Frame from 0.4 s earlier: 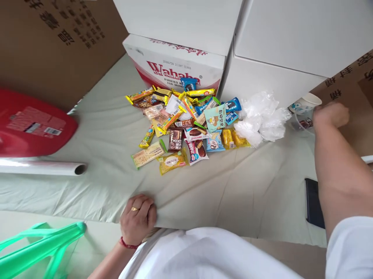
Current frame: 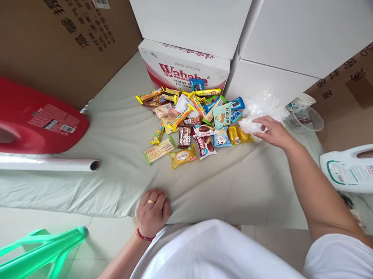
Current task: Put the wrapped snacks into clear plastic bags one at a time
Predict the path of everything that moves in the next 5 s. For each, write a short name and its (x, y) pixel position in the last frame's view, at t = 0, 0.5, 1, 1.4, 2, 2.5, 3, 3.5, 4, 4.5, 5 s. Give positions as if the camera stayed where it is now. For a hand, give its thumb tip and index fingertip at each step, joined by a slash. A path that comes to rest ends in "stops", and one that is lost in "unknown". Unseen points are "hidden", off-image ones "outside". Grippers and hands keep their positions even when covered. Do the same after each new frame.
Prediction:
clear plastic wrap sheet: (249, 126) (197, 176) (194, 181) (188, 200) (171, 189) (189, 191) (192, 190) (202, 180) (210, 180) (206, 180) (200, 184)
folded clear plastic piece: (251, 126) (198, 175) (209, 181) (194, 178) (243, 126) hidden hidden hidden hidden hidden hidden
left hand: (164, 199)/(169, 198) (191, 182)/(193, 174) (188, 182)/(194, 184) (191, 201)/(191, 194) (171, 191)/(175, 188) (185, 196)/(185, 192) (188, 193)/(187, 194) (184, 186)/(181, 188) (201, 181)/(201, 182) (192, 176)/(189, 178) (181, 174)/(177, 177)
right hand: (256, 131)/(256, 125) (206, 184)/(210, 183) (210, 193)/(213, 193) (196, 179)/(199, 169) (242, 141)/(244, 138) (195, 184)/(201, 188) (203, 184)/(204, 181) (222, 182)/(223, 186) (224, 182)/(225, 184) (215, 182)/(218, 180) (224, 183)/(222, 181)

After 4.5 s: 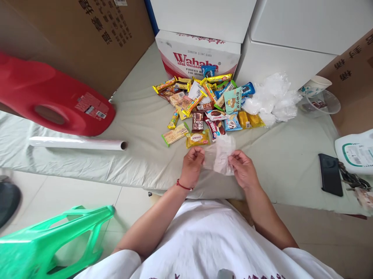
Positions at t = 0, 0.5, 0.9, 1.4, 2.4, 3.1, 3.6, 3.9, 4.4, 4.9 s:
clear plastic wrap sheet: (219, 156) (214, 160) (209, 165) (219, 165) (220, 166) (234, 157) (241, 162) (228, 162) (219, 165) (216, 169)
left hand: (207, 151)/(204, 154) (197, 149)/(192, 154) (203, 150)/(199, 156) (196, 151)/(190, 152) (212, 151)/(208, 158) (200, 160)/(197, 160) (228, 154)/(223, 157) (215, 146)/(211, 155) (197, 150)/(192, 157) unknown
right hand: (228, 157)/(230, 157) (235, 159)/(234, 159) (222, 155)/(222, 157) (238, 152)/(242, 152) (234, 164)/(233, 166) (260, 142)/(261, 143) (264, 149)/(263, 152) (277, 157)/(257, 159) (245, 154)/(248, 158) (242, 163)/(241, 161)

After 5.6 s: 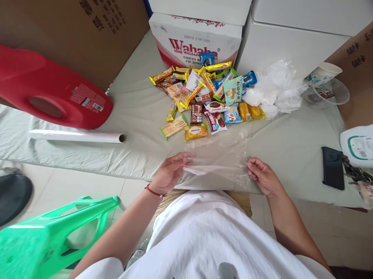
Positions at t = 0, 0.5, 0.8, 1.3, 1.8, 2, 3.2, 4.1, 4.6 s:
clear plastic wrap sheet: (218, 161) (222, 170) (217, 170) (212, 165) (217, 162) (212, 155) (211, 164) stops
maroon and white snack packet: (215, 121) (215, 121) (215, 121) (215, 121) (215, 121) (215, 121) (220, 114) (209, 160) (212, 160)
dark brown chocolate snack packet: (196, 114) (196, 114) (196, 114) (196, 114) (196, 114) (196, 114) (196, 114) (196, 114) (190, 102)
left hand: (188, 159)/(191, 160) (201, 165)/(200, 170) (199, 177)/(192, 172) (183, 170)/(183, 168) (203, 165)/(209, 161) (203, 165)/(201, 151) (198, 150)/(202, 138) stops
right hand: (247, 163)/(249, 168) (222, 152)/(221, 138) (210, 151)/(214, 152) (224, 142)/(228, 144) (219, 127)/(216, 112) (220, 176)/(214, 161) (218, 121)/(222, 114) (206, 152)/(205, 152) (186, 112)/(192, 106)

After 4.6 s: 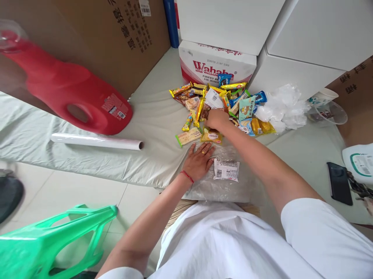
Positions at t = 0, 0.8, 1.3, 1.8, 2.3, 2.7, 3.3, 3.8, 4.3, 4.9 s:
clear plastic wrap sheet: (224, 176) (224, 176) (226, 173) (229, 172) (227, 172) (234, 170) (231, 168) (230, 172) (226, 172) (222, 167)
dark brown chocolate snack packet: (206, 114) (225, 171) (225, 170) (227, 170) (227, 171) (224, 171) (222, 169) (223, 173) (220, 173) (223, 169)
left hand: (213, 159)/(216, 148) (201, 158)/(207, 150) (201, 203)/(209, 206) (207, 174)/(210, 172) (211, 169)/(235, 164) (182, 171)/(184, 177) (185, 168)/(188, 172) (210, 174)/(233, 164) (201, 176)/(223, 166) (192, 166)/(192, 170)
right hand: (202, 123)/(207, 118) (224, 181)/(220, 162) (228, 180)/(223, 175) (233, 193)/(222, 175) (231, 180)/(221, 176) (230, 210)/(219, 176) (231, 184)/(219, 177) (235, 181)/(222, 178) (230, 173)/(220, 173) (232, 165)/(224, 166)

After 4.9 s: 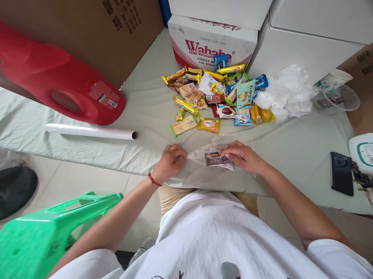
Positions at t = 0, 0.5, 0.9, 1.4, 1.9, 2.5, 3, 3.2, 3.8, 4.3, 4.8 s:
clear plastic wrap sheet: (217, 157) (224, 159) (221, 159) (222, 154) (224, 157) (225, 157) (227, 157) (226, 157) (218, 155) (218, 156) (216, 158)
dark brown chocolate snack packet: (217, 159) (225, 159) (220, 158) (220, 154) (223, 162) (229, 163) (226, 162) (226, 162) (221, 160) stops
left hand: (186, 156)/(187, 160) (217, 182)/(227, 171) (199, 157)/(192, 161) (213, 172)/(218, 167) (211, 153)/(213, 150) (222, 163)/(226, 159) (220, 165)/(224, 160) (218, 167)/(224, 160) (219, 165)/(221, 171) (209, 154)/(203, 138) (187, 155)/(184, 163)
right hand: (226, 155)/(219, 156) (222, 156)/(218, 157) (225, 153)/(223, 157) (222, 155)/(220, 155) (223, 156)/(223, 159) (240, 164)/(240, 160) (229, 135)/(234, 134) (224, 142)/(226, 139) (228, 170)/(223, 171) (229, 171)/(223, 177) (229, 171)/(223, 178)

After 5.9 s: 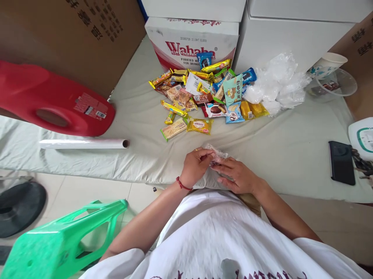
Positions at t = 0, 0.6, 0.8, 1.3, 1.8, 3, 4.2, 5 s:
clear plastic wrap sheet: (216, 157) (223, 161) (224, 162) (217, 151) (217, 153) (328, 74) (312, 75) (312, 75)
maroon and white snack packet: hidden (222, 164) (223, 165) (214, 153) (218, 153) (328, 75) (312, 75) (312, 75)
dark brown chocolate snack packet: (216, 159) (221, 161) (222, 163) (213, 151) hidden hidden hidden hidden
left hand: (213, 154)/(216, 155) (216, 160)/(209, 153) (218, 159)/(211, 157) (212, 152)/(206, 142) (221, 167)/(231, 160) (180, 162)/(182, 159) (182, 163)/(185, 162) (202, 134)/(201, 131)
right hand: (219, 180)/(210, 169) (232, 162)/(229, 155) (236, 166)/(227, 159) (227, 165)/(225, 157) (229, 158)/(221, 156) (340, 67)/(344, 71) unknown

